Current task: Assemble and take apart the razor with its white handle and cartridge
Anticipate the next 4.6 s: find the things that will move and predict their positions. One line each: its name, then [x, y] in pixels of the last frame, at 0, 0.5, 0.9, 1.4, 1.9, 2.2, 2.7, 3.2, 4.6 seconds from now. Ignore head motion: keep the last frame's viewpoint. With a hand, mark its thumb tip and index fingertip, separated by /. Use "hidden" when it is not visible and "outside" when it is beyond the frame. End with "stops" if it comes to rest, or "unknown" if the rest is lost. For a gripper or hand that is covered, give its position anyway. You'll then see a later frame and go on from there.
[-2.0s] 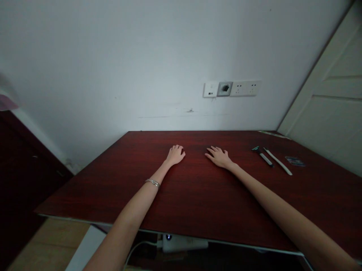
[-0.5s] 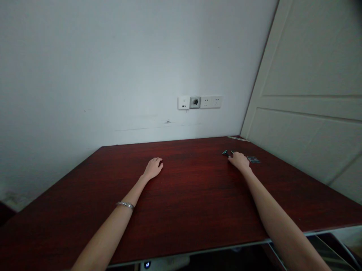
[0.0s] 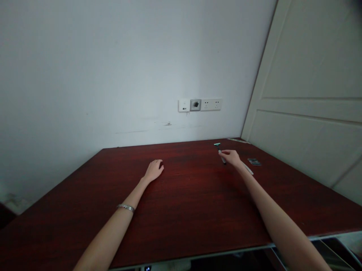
razor with white and black handle: [222, 156] [193, 161] [187, 165] [174, 159] [165, 162] [164, 162] [165, 164] stops
white toothbrush: [247, 168] [247, 168] [247, 168] [247, 168] [240, 161] [241, 163] [213, 161] [180, 167] [181, 168]
black and green razor cartridge: [217, 145] [198, 149] [191, 155] [175, 150] [165, 156] stops
left hand: [163, 165]/[163, 162] [183, 165]/[181, 165] [187, 171]/[184, 173] [175, 164]/[173, 167] [167, 165]/[164, 168] [167, 166]/[165, 169] [167, 167]/[165, 170] [167, 167]/[165, 169] [166, 162]/[164, 169]
right hand: [220, 153]/[220, 153] [192, 159]/[195, 159] [186, 165]/[190, 164] [201, 156]/[199, 155] [238, 161]/[241, 164] [239, 163]/[241, 165] [212, 161]/[213, 162] [179, 167]/[180, 167] [250, 161]/[257, 157]

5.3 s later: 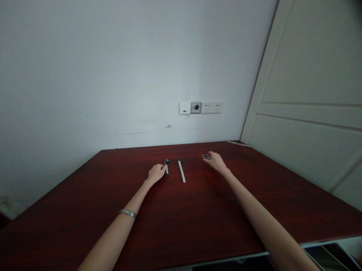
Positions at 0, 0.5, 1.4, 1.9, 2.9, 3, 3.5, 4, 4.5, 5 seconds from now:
razor with white and black handle: [167, 169] [166, 169] [166, 169] [167, 169] [175, 157] [176, 159] [177, 160] [182, 158] [179, 166] [179, 169]
clear plastic cartridge case: [206, 157] [188, 163] stops
black and green razor cartridge: [167, 160] [167, 161] [167, 161] [167, 161] [175, 144] [177, 147] [178, 147] [183, 147] [176, 154] [175, 157]
left hand: [166, 165]/[164, 173] [166, 166]/[164, 173] [165, 164]/[163, 170] [171, 166]/[164, 169] [176, 156]/[176, 162] [178, 158]/[178, 163] [179, 159]/[179, 164] [166, 147]/[173, 155] [170, 145]/[181, 150] [172, 149]/[184, 153]
right hand: [204, 160]/[208, 153] [187, 166]/[191, 162] [195, 157]/[193, 158] [197, 157]/[195, 160] [187, 152]/[184, 152] [184, 152]/[181, 152] [178, 153]/[175, 154] [181, 152]/[180, 154] [177, 156]/[177, 163] [175, 158]/[178, 165]

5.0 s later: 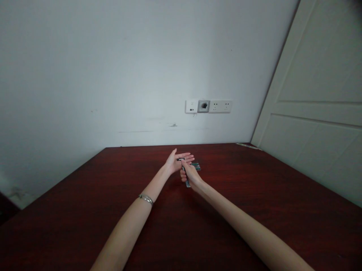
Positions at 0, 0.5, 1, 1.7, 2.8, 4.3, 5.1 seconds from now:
razor with white and black handle: [184, 172] [185, 172] [185, 169] [184, 168] [189, 161] [186, 162] [179, 161]
black and green razor cartridge: [180, 159] [180, 160] [182, 156] [180, 156] [173, 157] hidden hidden
left hand: [177, 149]/[190, 154] [177, 150]/[191, 155] [180, 152]/[186, 156] [179, 156]/[180, 156] [172, 156]/[172, 158] [180, 175]/[184, 171] [181, 168]/[180, 172]
right hand: [180, 159]/[183, 168] [180, 160]/[182, 168] [182, 158]/[183, 167] [182, 159]/[181, 168] [189, 155]/[187, 163] [186, 159]/[187, 157] [192, 156]/[191, 155]

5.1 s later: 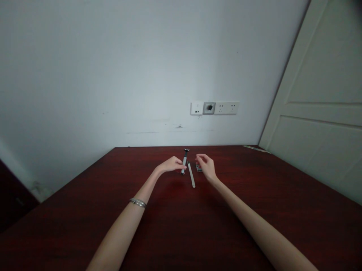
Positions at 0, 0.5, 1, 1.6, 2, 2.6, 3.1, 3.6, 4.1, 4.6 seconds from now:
white toothbrush: [192, 175] [191, 174] [193, 170] [199, 143] [198, 144] [198, 144] [196, 145] [195, 145] [195, 145] [198, 144]
left hand: [187, 168]/[185, 172] [185, 165]/[184, 168] [185, 162]/[184, 166] [184, 163]/[181, 163] [184, 166]/[186, 160] [183, 164]/[182, 161] [182, 164]/[181, 162] [182, 164]/[181, 162] stops
right hand: [198, 156]/[196, 156] [190, 175]/[191, 173] [193, 173]/[192, 170] [205, 147]/[199, 142] [205, 148]/[197, 143] [207, 146]/[197, 142] [205, 149]/[196, 144] [205, 149]/[196, 145] [205, 149]/[196, 144] [208, 149]/[199, 144]

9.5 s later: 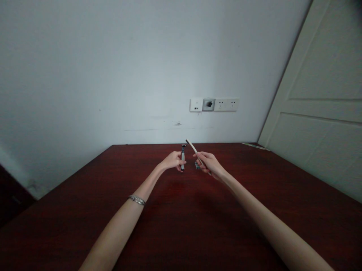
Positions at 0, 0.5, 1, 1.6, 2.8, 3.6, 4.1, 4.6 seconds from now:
white toothbrush: [197, 153] [193, 158] [191, 160] [192, 159] [188, 161] [186, 163] [189, 160] [183, 165]
right hand: [196, 153]/[194, 157] [192, 158]/[191, 162] [190, 161]/[188, 164] [191, 161]/[188, 164] [189, 163]/[186, 166] [188, 164]/[185, 167] [189, 164]/[185, 166] [185, 168]/[181, 170]

